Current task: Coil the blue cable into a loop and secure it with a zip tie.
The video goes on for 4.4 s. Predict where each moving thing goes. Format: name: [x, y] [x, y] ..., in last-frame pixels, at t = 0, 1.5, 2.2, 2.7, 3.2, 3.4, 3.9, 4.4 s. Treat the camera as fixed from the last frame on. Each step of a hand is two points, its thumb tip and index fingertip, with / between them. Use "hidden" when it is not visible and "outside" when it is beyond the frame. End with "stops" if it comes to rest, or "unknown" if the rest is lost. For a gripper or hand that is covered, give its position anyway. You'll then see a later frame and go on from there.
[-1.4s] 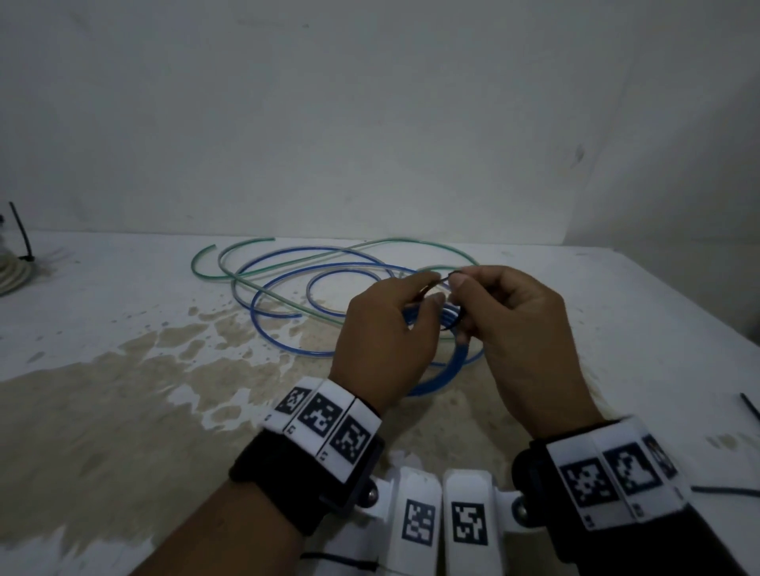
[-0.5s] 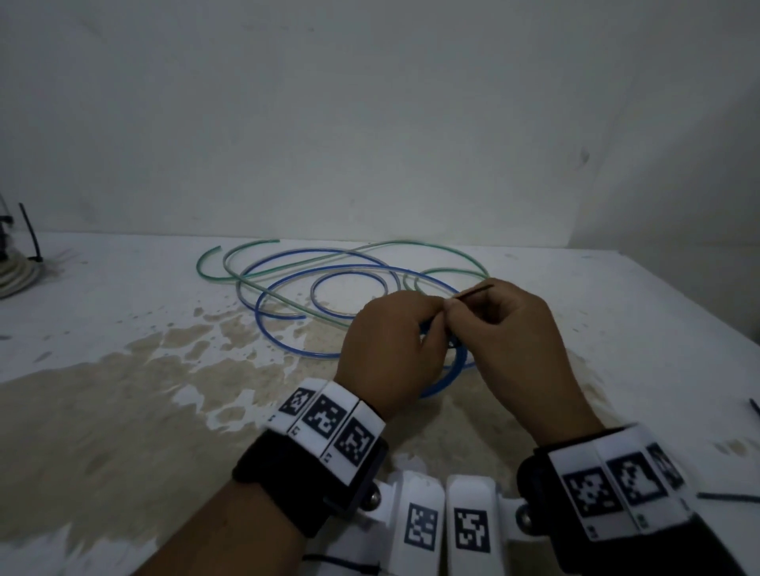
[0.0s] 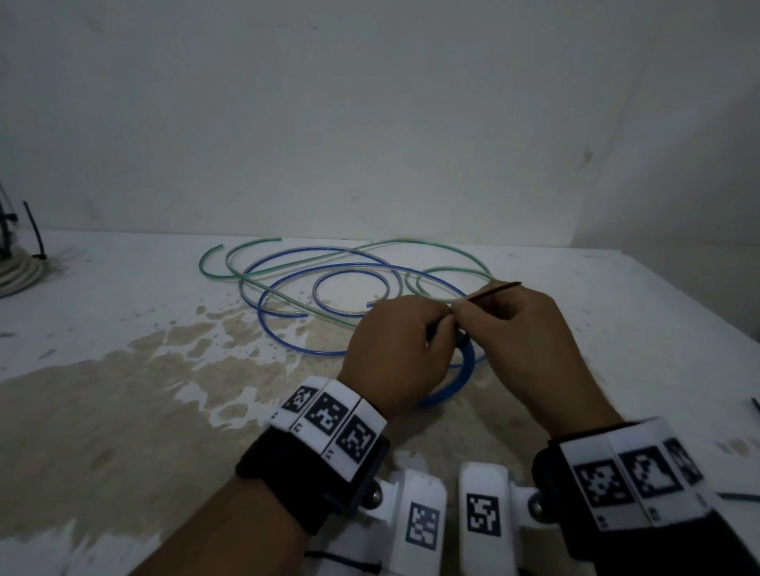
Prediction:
coiled blue cable: [461, 378] [454, 381] [447, 392] [444, 392] [436, 388] [401, 346] [48, 342] outside
black zip tie: [484, 293] [480, 290] [469, 307] [467, 295] [445, 291] [459, 277] [189, 246] outside
left hand: [453, 312]/[457, 336] [448, 314]/[455, 313] [454, 322]/[458, 324] [450, 315]/[456, 325] [421, 316]/[429, 315] [387, 327]/[399, 333] [145, 325]/[156, 340] outside
right hand: [453, 303]/[449, 318] [461, 297]/[456, 306] [453, 308]/[447, 316] [456, 296]/[449, 312] [435, 330]/[424, 313] [439, 310]/[443, 295] [237, 298]/[237, 292] outside

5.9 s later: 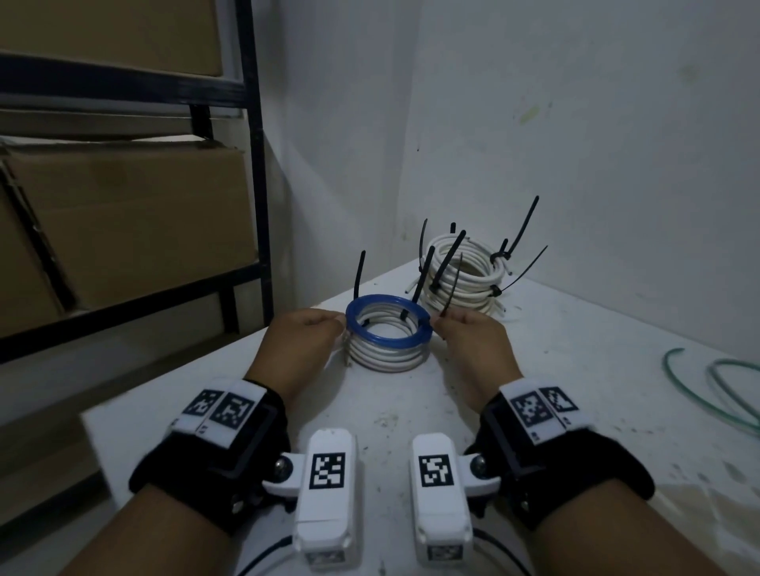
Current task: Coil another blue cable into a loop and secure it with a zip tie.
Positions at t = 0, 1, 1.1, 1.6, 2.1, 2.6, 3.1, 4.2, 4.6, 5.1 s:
coiled blue cable: [388, 321] [535, 368] stops
black zip tie: [452, 290] [477, 278] hidden hidden hidden hidden hidden hidden hidden hidden
left hand: [340, 321]/[353, 329] [432, 273]/[450, 274] [600, 319]/[636, 316] outside outside outside outside outside outside outside
right hand: [431, 321]/[423, 328] outside outside unknown

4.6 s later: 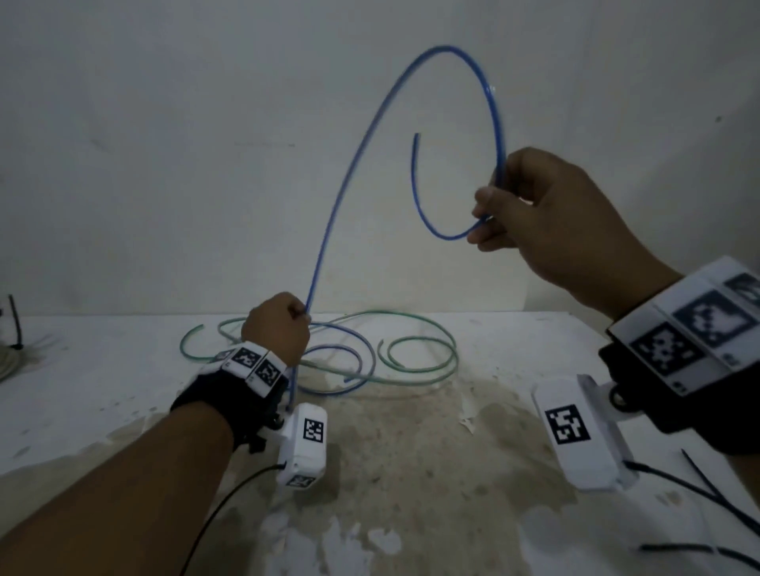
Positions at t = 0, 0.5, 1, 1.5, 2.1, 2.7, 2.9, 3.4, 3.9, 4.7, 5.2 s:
long blue translucent cable: [374, 125] [253, 5] [360, 242] [381, 289] [323, 275] [339, 298] [340, 301] [370, 357] [356, 264] [295, 235] [228, 209]
left hand: [304, 314]/[302, 314] [286, 282]/[275, 282] [302, 380]/[303, 385] [291, 288]/[341, 319] [328, 341]/[360, 358] [334, 345]/[359, 361] [345, 350]/[362, 361] [351, 299]/[365, 334] [324, 239]/[337, 260] [262, 197]/[287, 197] [151, 107]/[180, 120]
right hand: [482, 187]/[487, 201] [482, 221]/[479, 238] [498, 278]/[498, 269] [437, 340]/[439, 325] [380, 322]/[365, 313] [373, 331]/[365, 322] [378, 331]/[368, 321] [361, 314]/[340, 311] [342, 229]/[323, 224] [239, 310]/[257, 336] [240, 286]/[217, 281]

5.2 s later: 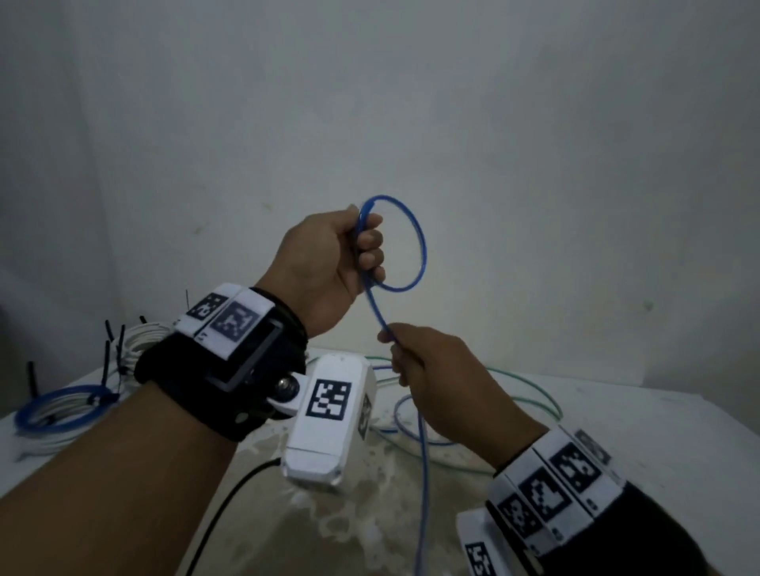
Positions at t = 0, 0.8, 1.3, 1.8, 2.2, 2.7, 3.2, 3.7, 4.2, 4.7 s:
long blue translucent cable: [378, 273] [317, 323] [379, 323] [390, 320] [398, 330] [398, 368] [392, 373] [408, 380] [439, 408] [493, 389]
left hand: [357, 209]/[380, 220] [294, 250]/[303, 268] [344, 315]/[364, 334] [375, 344]/[381, 364] [392, 355]/[396, 381] [386, 328]/[402, 349] [382, 324]/[399, 347] [396, 338]/[416, 360] [433, 358]/[459, 370] [482, 409]/[463, 412]
right hand: [395, 342]/[374, 335] [476, 404]/[464, 409] [451, 247]/[466, 270] [406, 317]/[397, 335] [414, 340]/[404, 349] [398, 400]/[391, 413] [396, 421]/[392, 441] [422, 432]/[411, 447] [428, 386]/[412, 381] [496, 355]/[476, 363]

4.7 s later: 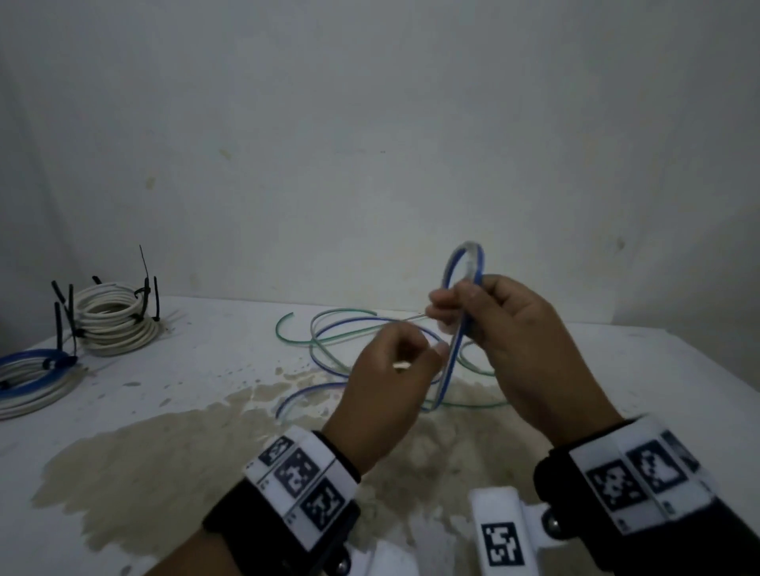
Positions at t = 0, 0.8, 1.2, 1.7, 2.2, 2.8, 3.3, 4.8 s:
long blue translucent cable: [458, 321] [467, 358] [449, 389] [455, 391] [453, 419] [444, 447] [438, 431] [453, 419]
left hand: [447, 340]/[429, 346] [393, 354]/[402, 357] [397, 354]/[412, 348] [394, 363]/[410, 364] [412, 382]/[436, 378] [441, 406]/[443, 420] [424, 385]/[430, 405] [421, 370]/[442, 391]
right hand: [462, 285]/[441, 295] [508, 344]/[483, 341] [472, 370]/[459, 385] [491, 371]/[467, 373] [468, 386]/[447, 396] [450, 403]/[446, 416] [486, 383]/[489, 387] [475, 372]/[463, 373]

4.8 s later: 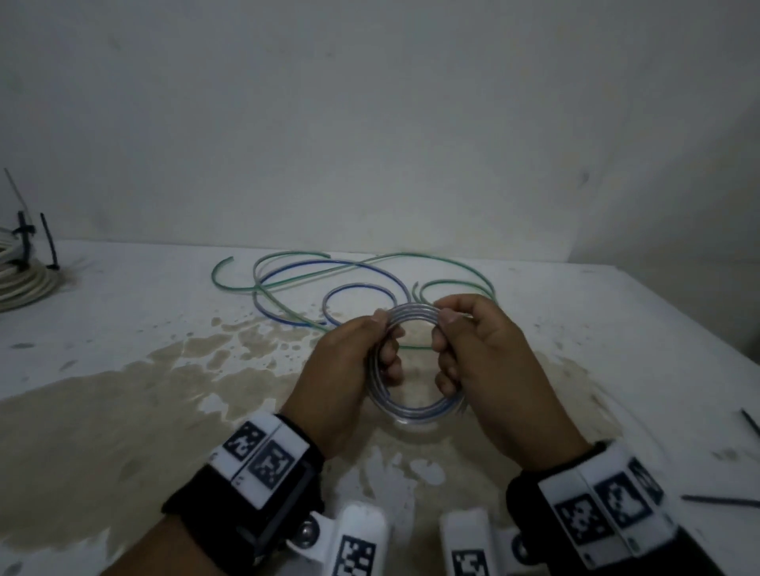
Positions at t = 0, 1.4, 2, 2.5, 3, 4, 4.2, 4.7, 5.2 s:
long blue translucent cable: [416, 362] [531, 432] [491, 386] [423, 339] [442, 349] [442, 377] [447, 384] [453, 386] [453, 387]
black zip tie: [750, 422] outside [730, 282] [434, 356] [431, 306] [429, 308] [443, 318] [452, 320] [451, 321]
left hand: [379, 311]/[402, 333] [503, 374]/[520, 374] [443, 330]/[469, 336] [380, 304]/[399, 300] [412, 330]/[418, 330] [417, 315]/[434, 311] [433, 320]/[437, 344] [437, 325]/[443, 346] [433, 329]/[443, 349]
right hand: [440, 310]/[427, 312] outside outside [451, 380]/[463, 411] [446, 339]/[433, 354] [463, 320]/[453, 299] [472, 313]/[461, 293] [472, 315]/[458, 295] [467, 320]/[453, 299]

